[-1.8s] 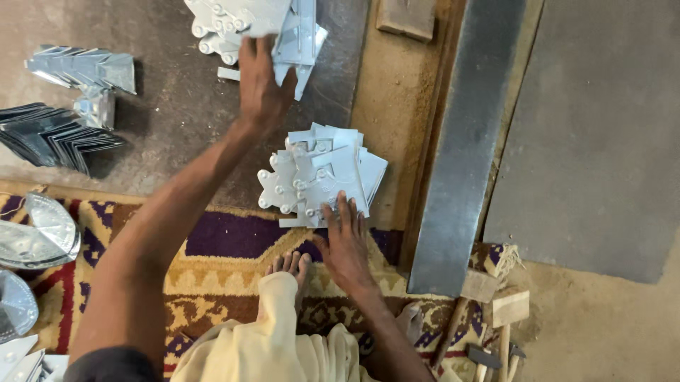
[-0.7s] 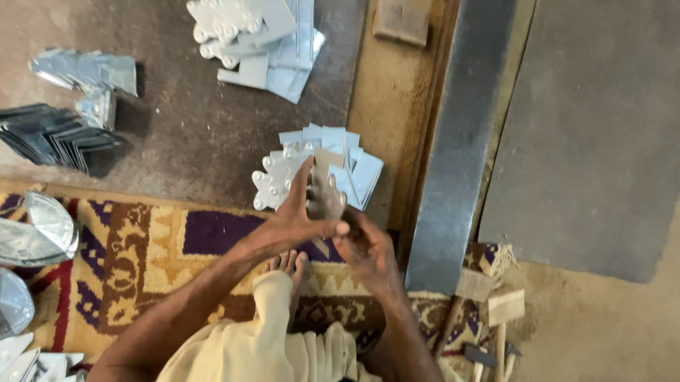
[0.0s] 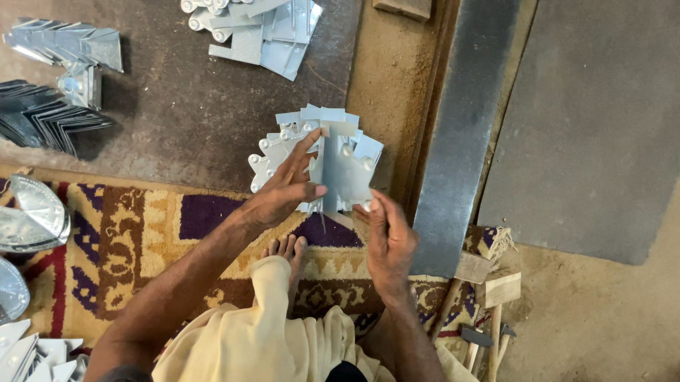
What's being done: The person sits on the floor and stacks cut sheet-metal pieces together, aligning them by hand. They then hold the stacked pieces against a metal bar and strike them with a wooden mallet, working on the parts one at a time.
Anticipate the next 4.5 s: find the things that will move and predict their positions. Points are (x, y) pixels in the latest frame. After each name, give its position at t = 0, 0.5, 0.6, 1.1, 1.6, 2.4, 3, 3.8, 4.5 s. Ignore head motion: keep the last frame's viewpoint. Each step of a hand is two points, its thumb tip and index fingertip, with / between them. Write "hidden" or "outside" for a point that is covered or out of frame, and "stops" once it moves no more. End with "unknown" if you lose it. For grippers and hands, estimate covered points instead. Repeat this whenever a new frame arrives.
cut sheet-metal piece: (348, 175) (403, 162) (400, 162) (344, 166) (357, 159) (357, 159) (357, 159) hidden hidden
cut sheet-metal piece: (317, 178) (303, 160) (320, 163) hidden hidden hidden hidden hidden hidden
cut sheet-metal piece: hidden hidden hidden outside outside (333, 168) (328, 186) (395, 167) (359, 168)
left hand: (315, 195)/(315, 135) (280, 153)/(290, 146) (302, 160)/(294, 154) (284, 41)/(269, 9) outside (343, 199)/(301, 129) (343, 205)/(317, 138) (310, 160)/(290, 134) outside
right hand: (371, 207)/(368, 191) (449, 195)/(442, 181) (445, 197)/(440, 183) (306, 216)/(319, 191) (320, 229)/(324, 217) (342, 208)/(341, 192) (331, 225)/(335, 191) (411, 199)/(411, 183) (326, 227)/(333, 210)

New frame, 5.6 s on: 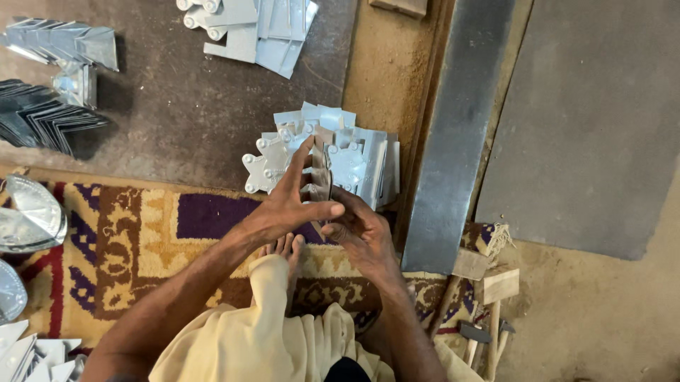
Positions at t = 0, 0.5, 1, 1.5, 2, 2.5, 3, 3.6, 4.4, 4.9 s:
cut sheet-metal piece: (324, 180) (391, 173) (350, 168) (350, 168) hidden hidden hidden hidden hidden hidden
cut sheet-metal piece: hidden hidden outside outside (339, 168) (326, 184) (352, 169) (357, 171) (351, 170) hidden
cut sheet-metal piece: hidden hidden hidden hidden (228, 9) (228, 9) (228, 9) (228, 9) (221, 10) (329, 173)
left hand: (336, 212)/(310, 137) (305, 174)/(291, 156) (269, 21)/outside outside (324, 161)/(327, 164) (342, 213)/(315, 138) (314, 192)/(318, 126) (293, 140)/(278, 116) (221, 13)/(206, 12) (345, 211)/(300, 132)
right hand: (327, 229)/(333, 191) (433, 192)/(417, 181) (314, 218)/(322, 197) (329, 218)/(333, 206) (356, 193)/(350, 176) (331, 230)/(335, 193) (387, 201)/(383, 187) (374, 198)/(375, 186) (338, 206)/(349, 187) (346, 211)/(345, 198)

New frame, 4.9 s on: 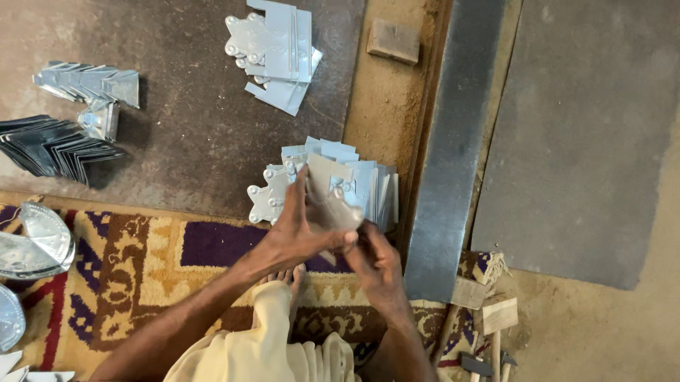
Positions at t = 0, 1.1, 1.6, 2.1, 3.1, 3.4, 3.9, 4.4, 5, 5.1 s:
cut sheet-metal piece: (331, 202) (397, 198) (354, 195) (354, 195) (354, 195) (354, 195) hidden hidden hidden hidden
cut sheet-metal piece: (266, 38) (266, 38) (266, 36) (284, 83) (331, 209) (332, 215) (381, 203) (337, 192) (350, 193) (350, 193)
cut sheet-metal piece: hidden hidden hidden hidden hidden (322, 215) (290, 186) hidden hidden hidden
cut sheet-metal piece: hidden hidden hidden hidden hidden hidden hidden (274, 44) (263, 25) (254, 41)
left hand: (347, 239)/(304, 164) (314, 188)/(293, 159) (289, 60)/(285, 31) unknown
right hand: (347, 238)/(345, 226) (412, 228)/(411, 215) (328, 247)/(339, 229) (339, 241)/(350, 223) (326, 260)/(332, 229) (335, 253)/(335, 228) (430, 230)/(423, 217) (319, 241)/(332, 219) (342, 240)/(349, 226) (344, 236)/(354, 220)

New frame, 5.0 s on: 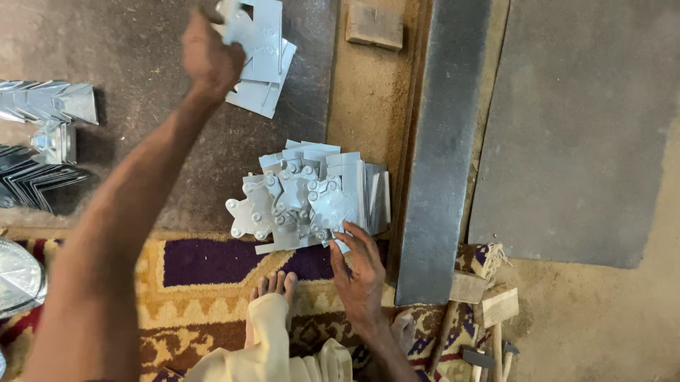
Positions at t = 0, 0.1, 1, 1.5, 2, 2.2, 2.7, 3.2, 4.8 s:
cut sheet-metal piece: (228, 19) (215, 42) (298, 220) (312, 227) (307, 226) (313, 228) (334, 216) (403, 193) (337, 202)
cut sheet-metal piece: hidden hidden hidden hidden hidden hidden (304, 221) (239, 190) hidden
left hand: (235, 39)/(220, 14) (214, 33)/(195, 16) (315, 259)/(284, 173) (328, 266)/(301, 175) (320, 254)/(301, 175) (318, 253)/(302, 176) (294, 239)/(303, 166) (208, 186)/(262, 156) unknown
right hand: (331, 247)/(337, 232) (332, 245)/(341, 227) (308, 276)/(309, 237) (323, 283)/(325, 232) (314, 276)/(316, 234) (317, 273)/(318, 232) (365, 246)/(363, 224) (447, 225)/(448, 208) (325, 253)/(331, 236)

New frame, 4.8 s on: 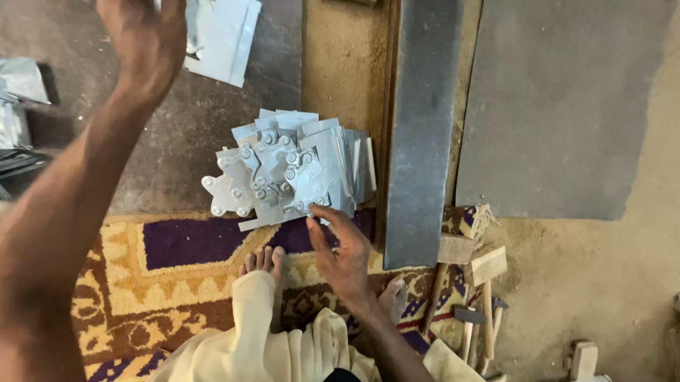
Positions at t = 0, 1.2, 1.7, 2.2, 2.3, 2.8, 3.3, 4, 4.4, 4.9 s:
cut sheet-metal piece: hidden (287, 195) (312, 191) (368, 169) (344, 169) hidden hidden hidden hidden hidden
cut sheet-metal piece: hidden hidden (281, 201) (271, 163) (268, 154) (322, 178) (322, 178) hidden hidden hidden
cut sheet-metal piece: (221, 37) (221, 37) (221, 37) (221, 37) (221, 37) (221, 37) (212, 20) (304, 182) (287, 197) (305, 194)
right hand: (310, 224)/(315, 207) (301, 247)/(297, 206) (336, 223)/(334, 191) (388, 195)/(396, 169) (344, 203)/(351, 178) (285, 305)/(284, 268) (286, 277)/(290, 245) (328, 212)/(328, 184) (298, 261)/(303, 212) (331, 229)/(327, 202)

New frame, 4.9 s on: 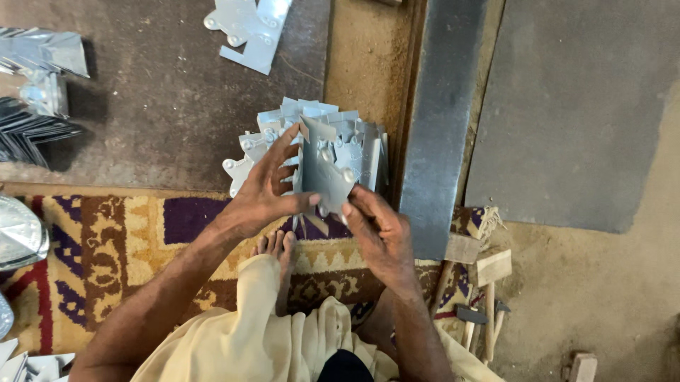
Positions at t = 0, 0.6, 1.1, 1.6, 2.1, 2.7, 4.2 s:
cut sheet-metal piece: (324, 178) (412, 160) (355, 148) (355, 148) (355, 148) (355, 148) hidden
cut sheet-metal piece: (301, 178) (332, 157) hidden hidden hidden hidden hidden
cut sheet-metal piece: (250, 27) (250, 27) (249, 19) (255, 14) (321, 159) (307, 171) (437, 178)
left hand: (317, 204)/(296, 128) (318, 154)/(311, 130) (276, 67)/(267, 34) (260, 29)/(254, 5) (318, 186)/(290, 132) (324, 204)/(297, 121) (379, 172)/(367, 126)
right hand: (346, 214)/(343, 189) (434, 184)/(440, 167) (320, 206)/(333, 179) (323, 209)/(332, 188) (340, 203)/(337, 180) (318, 224)/(318, 189) (423, 230)/(433, 214)

